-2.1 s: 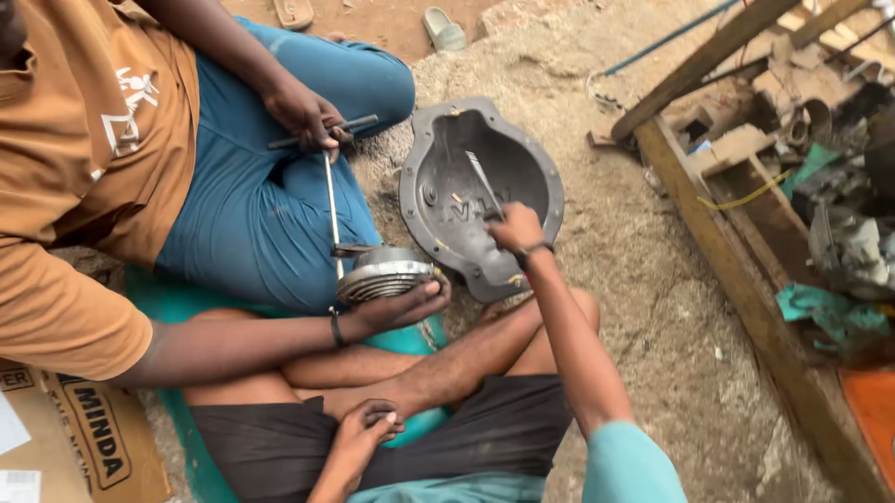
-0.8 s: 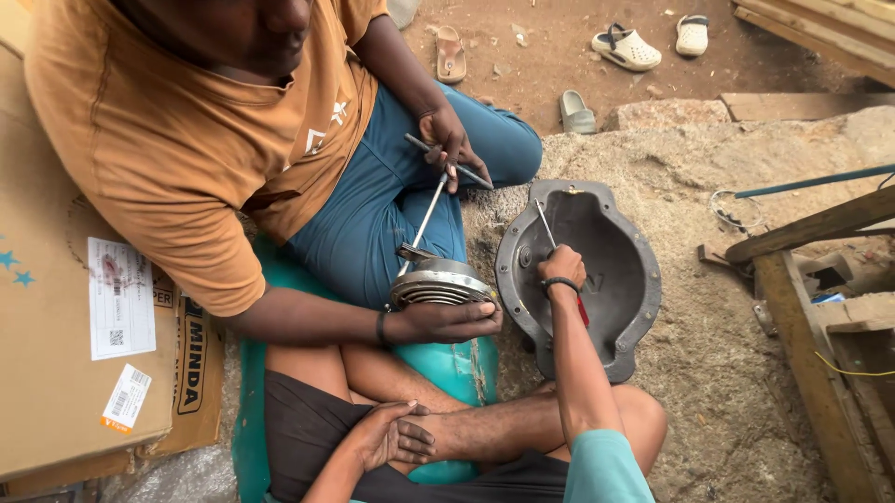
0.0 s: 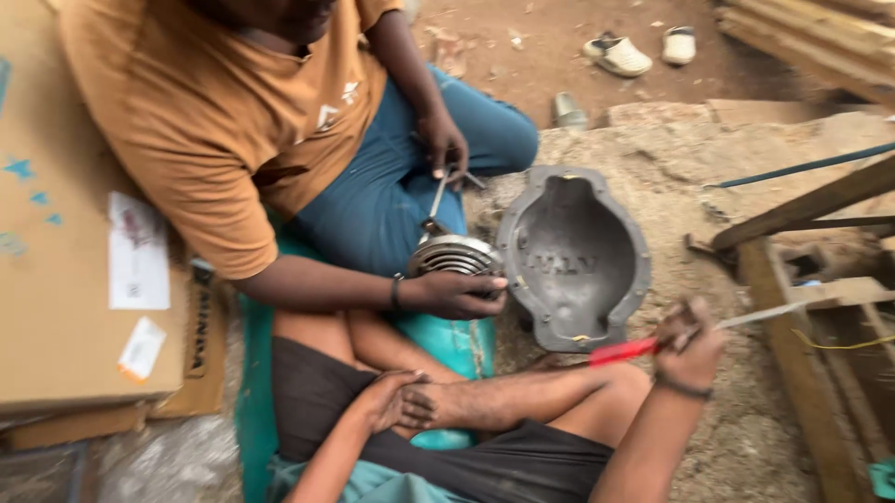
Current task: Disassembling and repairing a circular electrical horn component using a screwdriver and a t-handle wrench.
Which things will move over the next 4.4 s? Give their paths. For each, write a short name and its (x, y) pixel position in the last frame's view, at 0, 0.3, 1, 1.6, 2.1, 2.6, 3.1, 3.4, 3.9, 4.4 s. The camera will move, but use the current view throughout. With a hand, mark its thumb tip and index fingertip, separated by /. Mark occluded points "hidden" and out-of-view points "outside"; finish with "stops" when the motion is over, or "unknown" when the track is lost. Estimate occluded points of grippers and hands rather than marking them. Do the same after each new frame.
red-handled screwdriver: (695, 334) (495, 441) (412, 416) (397, 367) (398, 355) (381, 369) (382, 377) (387, 375) (382, 369) (384, 366)
left hand: (416, 373)/(428, 383) (420, 378)/(432, 381) (401, 349)/(419, 349) (409, 267)/(397, 256) (412, 278)/(401, 265) (402, 266)/(401, 239) (399, 269)/(404, 246) (400, 262)/(404, 244) (400, 255)/(402, 248) (395, 250)/(396, 242)
right hand: (700, 301)/(686, 303) (495, 414)/(477, 412) (409, 483)/(435, 422) (373, 426)/(407, 366) (370, 408)/(410, 354) (359, 406)/(394, 353) (372, 400)/(386, 348) (373, 398)/(391, 347) (367, 394)/(391, 344) (365, 393)/(392, 346)

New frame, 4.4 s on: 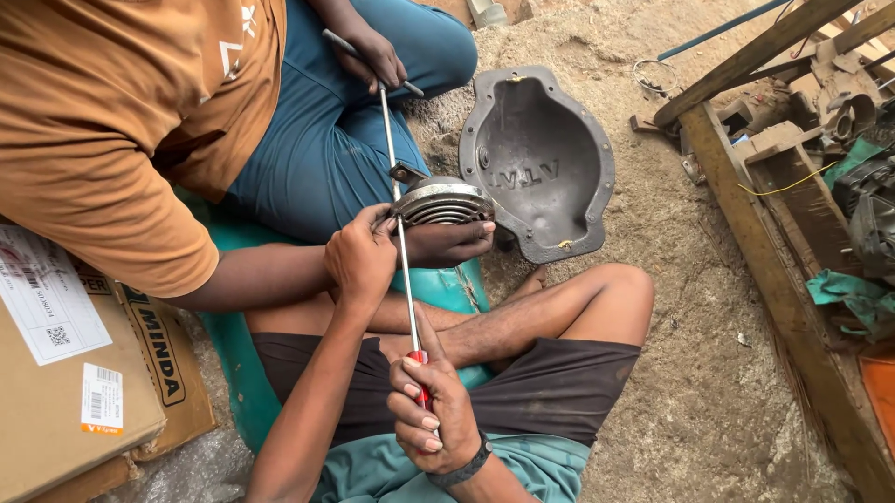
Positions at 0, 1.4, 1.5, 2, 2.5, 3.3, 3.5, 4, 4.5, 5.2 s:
red-handled screwdriver: (415, 333) (413, 336) (414, 337) (406, 342) (411, 326) (393, 327) (399, 327) (407, 329) (419, 332) (419, 325)
left hand: (388, 215)/(386, 206) (390, 217)/(389, 209) (389, 218)/(389, 209) (385, 222)/(388, 208) (387, 232)/(386, 218) (399, 281)/(402, 300) (400, 285)/(409, 303) (419, 287)/(412, 298) (427, 286)/(417, 296) (424, 276)/(427, 287)
right hand: (411, 363)/(416, 311) (410, 365)/(417, 308) (409, 364)/(416, 310) (396, 376)/(409, 312) (390, 357)/(414, 302) (417, 315)/(389, 319) (409, 322)/(390, 321) (408, 324)/(401, 325) (436, 346)/(395, 361) (396, 412)/(436, 347)

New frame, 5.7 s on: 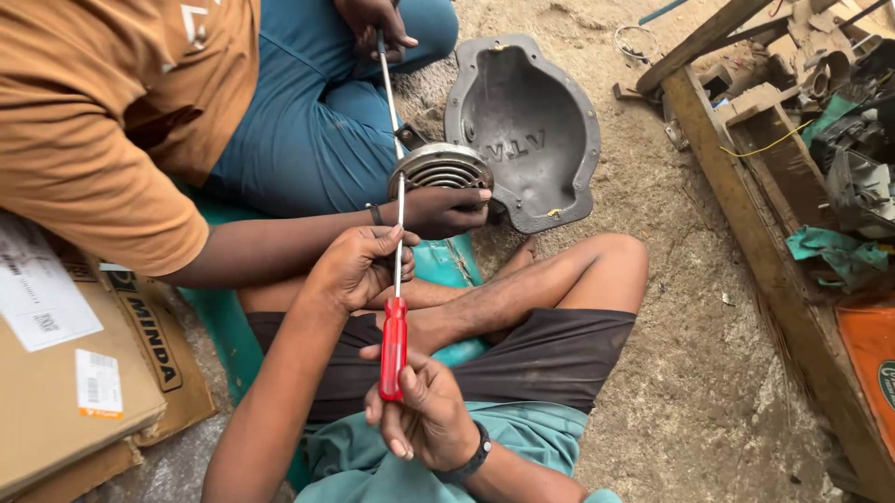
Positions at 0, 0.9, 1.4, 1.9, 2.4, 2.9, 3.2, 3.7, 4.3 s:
red-handled screwdriver: (397, 288) (397, 274) (375, 272) (396, 281) (386, 288) (379, 287) (397, 283) (388, 292) (399, 290)
left hand: (396, 226)/(411, 240) (410, 214)/(392, 230) (391, 219)/(388, 238) (393, 223)/(406, 237) (389, 227)/(392, 241) (404, 233)/(393, 234) (409, 221)/(412, 241) (413, 217)/(393, 222) (400, 204)/(410, 218)
right hand: (415, 367)/(366, 351) (410, 336)/(358, 330) (347, 333)/(367, 337) (425, 277)/(399, 299) (393, 269)/(383, 269) (385, 265)/(385, 271) (406, 265)/(385, 265) (390, 269)/(397, 269) (405, 262)/(391, 260)

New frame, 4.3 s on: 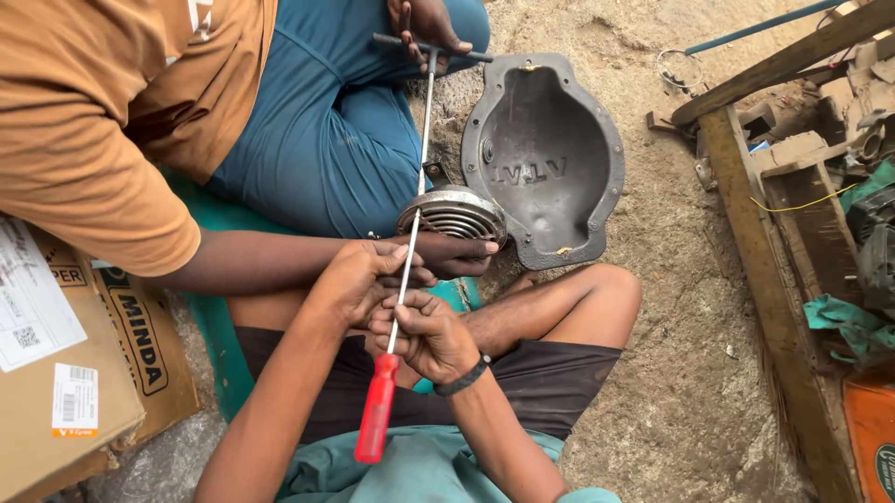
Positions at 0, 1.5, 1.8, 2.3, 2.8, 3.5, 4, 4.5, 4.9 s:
left hand: (405, 245)/(414, 260) (400, 267)/(413, 272) (400, 256)/(407, 273) (398, 262)/(416, 273) (401, 266)/(400, 280) (412, 272)/(400, 277) (399, 264)/(412, 278) (395, 265)/(401, 278) (392, 255)/(413, 277)
right hand: (402, 307)/(389, 302) (410, 315)/(388, 308) (396, 306)/(403, 310) (403, 319)/(372, 311) (398, 308)/(380, 312) (391, 306)/(390, 311) (411, 309)/(376, 298) (397, 304)/(384, 308) (402, 316)/(391, 310)

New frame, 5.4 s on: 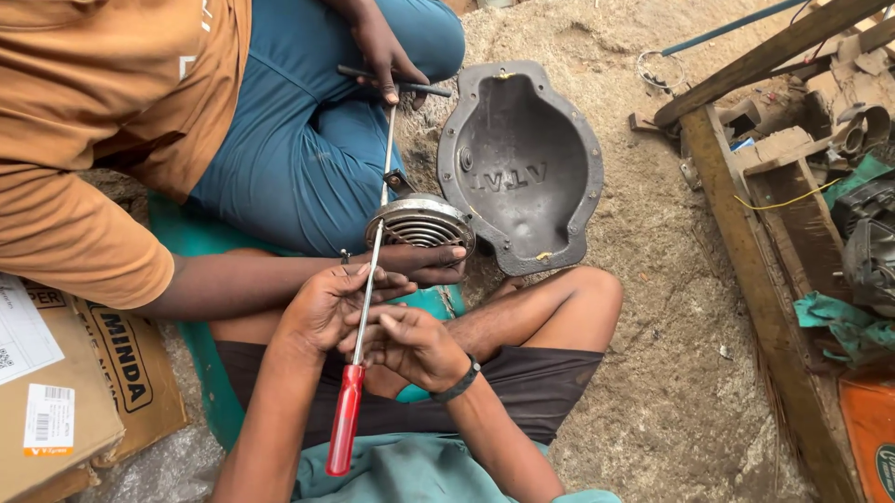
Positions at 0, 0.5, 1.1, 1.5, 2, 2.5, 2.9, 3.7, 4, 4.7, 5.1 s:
red-handled screwdriver: (359, 348) (351, 346) (362, 353) (359, 345) (370, 337) (364, 339) (367, 334) (371, 336) (372, 331) (379, 397) (436, 395)
left hand: (363, 266)/(385, 278) (375, 263)/(376, 274) (375, 262)/(403, 282) (383, 272)/(378, 282) (377, 265)/(390, 276) (375, 261)/(387, 259) (379, 258)/(385, 244) (399, 271)/(384, 273) (399, 265)/(402, 276) (376, 299)/(394, 290) (375, 240)/(358, 211)
right hand: (390, 314)/(354, 319) (358, 317)/(353, 317) (371, 329)/(351, 329) (362, 315)/(372, 324) (379, 319)/(353, 317) (372, 319)/(352, 317) (377, 311)/(357, 309) (386, 312)/(373, 304) (391, 302)/(376, 298) (383, 395)/(369, 390) (447, 381)/(430, 357)

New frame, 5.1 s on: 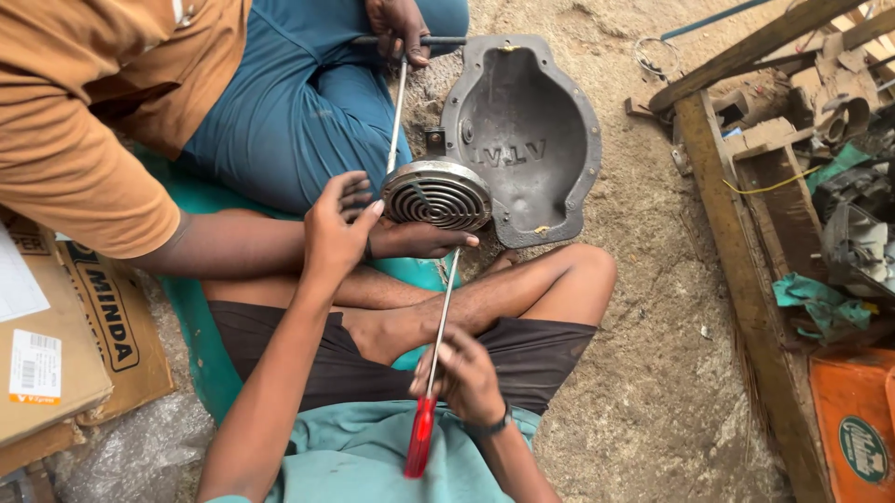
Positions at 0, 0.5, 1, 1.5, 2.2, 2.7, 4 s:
red-handled screwdriver: (435, 361) (411, 335) (464, 256) (511, 187) (487, 199) (434, 333) (410, 302)
round metal horn with grille: (436, 196) (428, 191) (423, 201) (437, 191) (421, 193) (425, 191) (406, 192)
left hand: (376, 204)/(360, 175) (386, 198)/(377, 180) (398, 211)/(383, 194) (397, 191)/(394, 168) (406, 194)/(395, 169) (394, 207)/(379, 161) (406, 185)/(397, 159)
right hand: (446, 346)/(428, 324) (401, 392)/(406, 334) (467, 203)/(491, 166) (474, 218)/(482, 208) (449, 224)/(458, 208) (426, 392)/(440, 332) (395, 339)/(419, 280)

